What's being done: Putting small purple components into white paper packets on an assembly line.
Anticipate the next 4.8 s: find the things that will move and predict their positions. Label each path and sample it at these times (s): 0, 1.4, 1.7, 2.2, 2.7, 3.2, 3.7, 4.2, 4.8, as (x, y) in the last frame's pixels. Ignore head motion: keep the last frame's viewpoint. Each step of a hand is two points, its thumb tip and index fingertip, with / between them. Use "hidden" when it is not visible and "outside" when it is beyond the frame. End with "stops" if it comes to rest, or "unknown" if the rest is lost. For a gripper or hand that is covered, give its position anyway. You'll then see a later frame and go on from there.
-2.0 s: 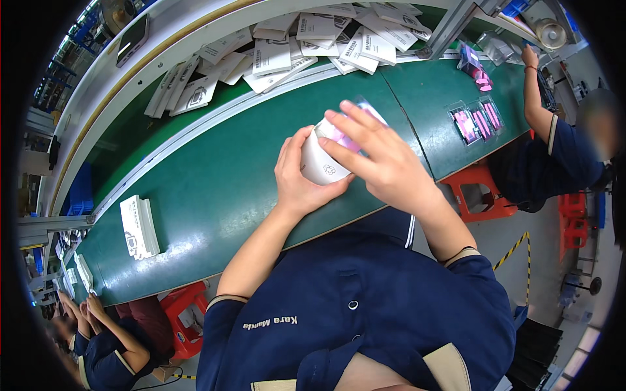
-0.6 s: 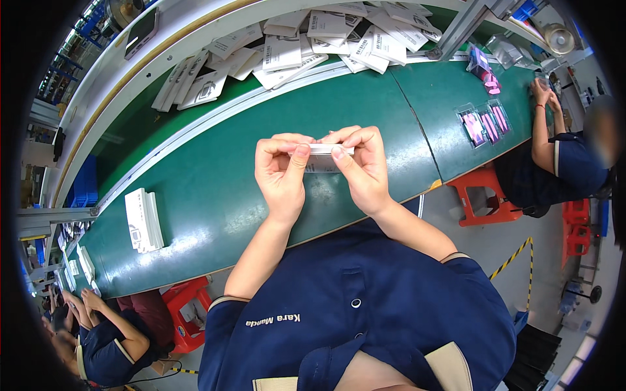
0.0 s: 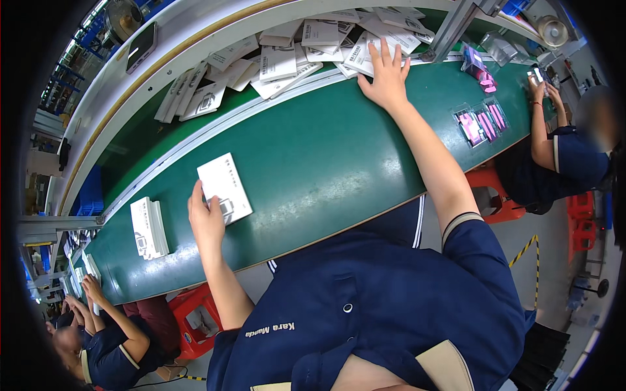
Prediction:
white paper packet: hidden (351, 187) (346, 189) (321, 168) (321, 169) (265, 180) (217, 196) stops
white paper packet: hidden (312, 129) (312, 129) (312, 129) (312, 129) (312, 129) (341, 167) (342, 185) (324, 180)
clear tray of purple components: (471, 127) (404, 165) (383, 185) hidden hidden hidden hidden hidden hidden
clear tray of purple components: (485, 124) (485, 124) (485, 124) (485, 124) (485, 124) (485, 124) (485, 124) (436, 132) (361, 177)
left hand: (214, 200)/(198, 180) (345, 212)/(345, 166) (346, 211)/(343, 165) (349, 177)/(306, 161) (308, 158)/(296, 153) (257, 191)/(229, 163) (330, 216)/(326, 178) (321, 206)/(318, 181) (333, 201)/(325, 156)
right hand: (368, 71)/(373, 44) (405, 183)/(413, 154) (385, 208)/(379, 181) (340, 165)/(323, 150) (339, 162)/(348, 148) (308, 225)/(309, 211) (420, 119)/(437, 93) (426, 142)/(438, 114) (369, 194)/(355, 166)

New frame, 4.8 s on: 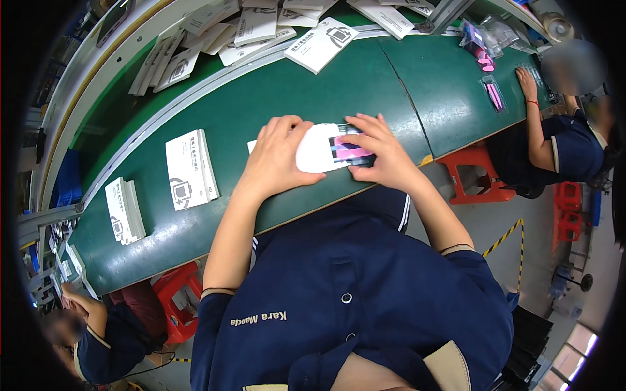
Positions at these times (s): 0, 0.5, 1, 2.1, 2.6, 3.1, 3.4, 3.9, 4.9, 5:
white paper packet: (308, 149) (301, 133) (299, 138) (189, 159) (185, 169) stops
white paper packet: (322, 45) (322, 45) (322, 45) (323, 43) (310, 155) (295, 155) (296, 152) (314, 157) (303, 140) (303, 142)
clear tray of purple components: (493, 95) (493, 95) (493, 95) (493, 95) (493, 95) (451, 101) (357, 142) (339, 152) hidden hidden
left hand: (317, 172)/(309, 122) (324, 140)/(277, 119) (281, 125)/(267, 120) (177, 166)/(162, 149) (314, 185)/(311, 142) (293, 157)/(279, 119) (311, 179)/(298, 127) (330, 180)/(317, 128) (333, 156)/(274, 129) (331, 157)/(276, 133)
right hand: (357, 166)/(343, 135) (322, 120)/(303, 106) (318, 129)/(329, 117) (309, 109)/(308, 82) (455, 76)/(480, 62) (443, 110)/(448, 93) (358, 165)/(348, 141) (345, 175)/(322, 129) (328, 119)/(306, 106) (325, 122)/(307, 109)

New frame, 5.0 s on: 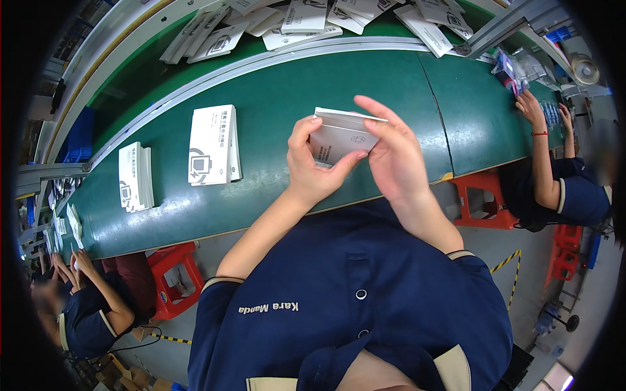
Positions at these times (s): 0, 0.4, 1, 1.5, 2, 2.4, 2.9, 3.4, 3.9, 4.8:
white paper packet: (342, 138) (341, 151) (327, 147) (193, 147) (143, 172) (120, 187) stops
white paper packet: hidden hidden hidden hidden hidden hidden hidden (347, 58) (374, 105) (361, 137)
white paper packet: hidden hidden hidden hidden hidden hidden hidden hidden (354, 79) (365, 92)
left hand: (363, 158)/(317, 125) (324, 141)/(304, 130) (294, 128)/(288, 110) (270, 142)/(260, 114) (180, 146)/(163, 135) (198, 73)/(183, 35) (202, 65)/(197, 40) (309, 95)/(314, 67) outside (337, 102)/(331, 81)
right hand: (366, 123)/(349, 107) (356, 155)/(357, 133) (332, 193)/(345, 193) (317, 173)/(318, 167) (318, 173)/(320, 169) (313, 171)/(317, 166) (307, 173)/(309, 169) (314, 163)/(313, 161) (320, 164)/(319, 160) (370, 139)/(390, 109)

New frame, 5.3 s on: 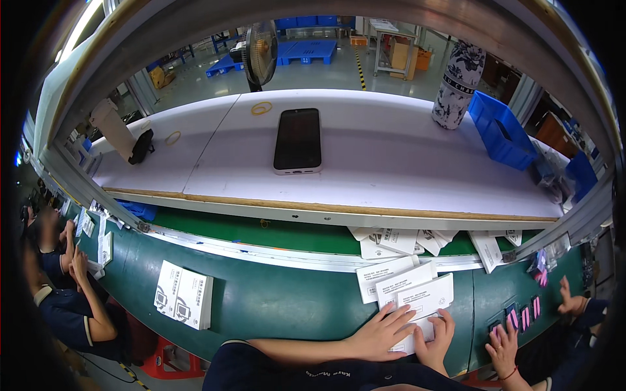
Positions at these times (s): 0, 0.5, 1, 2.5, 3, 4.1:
white paper packet: (413, 335) (417, 336) (413, 351) (420, 351) (415, 359) (325, 339)
white paper packet: (425, 296) (425, 296) (425, 296) (425, 296) (425, 296) (426, 343)
left hand: (405, 352)/(414, 326) (392, 356)/(403, 337) (399, 365)/(400, 348) (415, 332)/(404, 318) (400, 348)/(398, 344) (402, 362)/(409, 338)
right hand: (417, 331)/(431, 320) (436, 323)/(442, 319) (473, 343)/(501, 327) (423, 349)/(425, 339) (407, 353)/(424, 352) (480, 304)/(496, 287)

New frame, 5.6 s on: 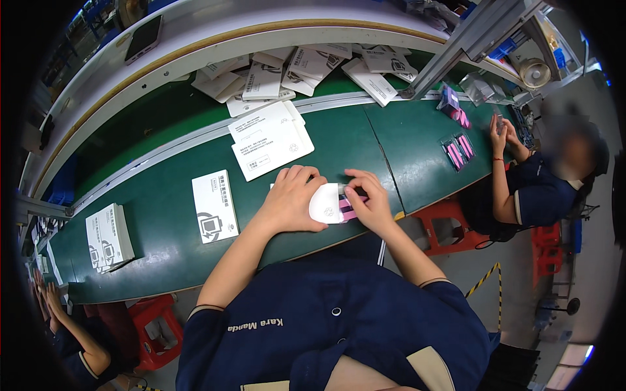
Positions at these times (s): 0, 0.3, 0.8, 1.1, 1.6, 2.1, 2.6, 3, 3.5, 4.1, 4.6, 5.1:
white paper packet: (318, 202) (313, 201) (324, 200) (323, 182) (317, 184) (248, 191) (212, 202) stops
white paper packet: (274, 150) (274, 150) (274, 150) (274, 150) (274, 150) (274, 150) (309, 190) (315, 197) (308, 199) (305, 181) (306, 188) (302, 187)
clear tray of purple components: (454, 154) (454, 154) (454, 154) (454, 154) (454, 154) (454, 154) (454, 154) (433, 156) (354, 203) hidden hidden hidden
left hand: (321, 223)/(323, 183) (320, 221)/(317, 182) (332, 219)/(324, 177) (343, 199)/(309, 168) (305, 170)/(295, 168) (248, 197)/(222, 171) (303, 217)/(296, 181) (314, 223)/(305, 186) (311, 224)/(307, 181) (331, 201)/(296, 161) (302, 183)/(285, 173) (278, 179)/(273, 166)
right hand: (347, 192)/(350, 189) (343, 195)/(341, 181) (345, 184)/(339, 159) (338, 185)/(321, 161) (329, 180)/(339, 166) (276, 241)/(287, 229) (416, 147)/(430, 134) (419, 170)/(432, 150) (356, 221)/(349, 202) (331, 188)/(310, 171) (323, 188)/(327, 184) (307, 196)/(321, 190)

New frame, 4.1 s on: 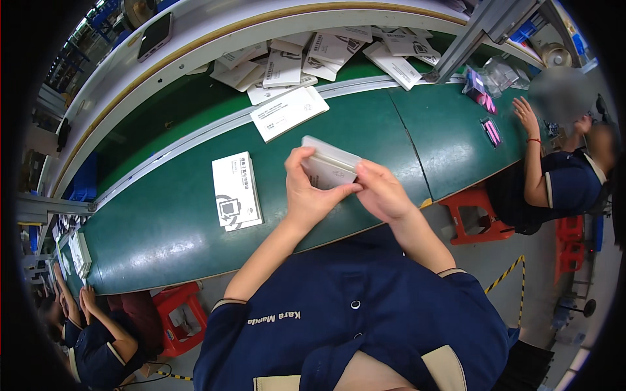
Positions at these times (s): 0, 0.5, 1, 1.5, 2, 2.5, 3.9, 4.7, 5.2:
white paper packet: (330, 166) (331, 173) (327, 172) (226, 186) (231, 190) (231, 190) (231, 190) hidden hidden
white paper packet: (289, 112) (289, 112) (289, 112) (284, 137) (323, 166) (335, 183) (328, 169) (230, 181) (222, 187)
clear tray of purple components: (491, 131) (491, 131) (491, 131) (491, 131) (490, 132) (412, 153) hidden hidden hidden
left hand: (357, 187)/(320, 147) (326, 169)/(309, 159) (301, 165)/(296, 153) (259, 189)/(242, 163) (332, 200)/(334, 173) (331, 211)/(332, 185) (306, 159)/(297, 151) (218, 182)/(203, 157) (236, 193)/(200, 151)
right hand: (356, 173)/(334, 156) (348, 174)/(352, 170) (332, 181)/(346, 176) (301, 166)/(296, 138) (477, 133)/(498, 120) (400, 170)/(409, 147) (341, 165)/(344, 155) (301, 207)/(309, 201) (299, 210)/(304, 208)

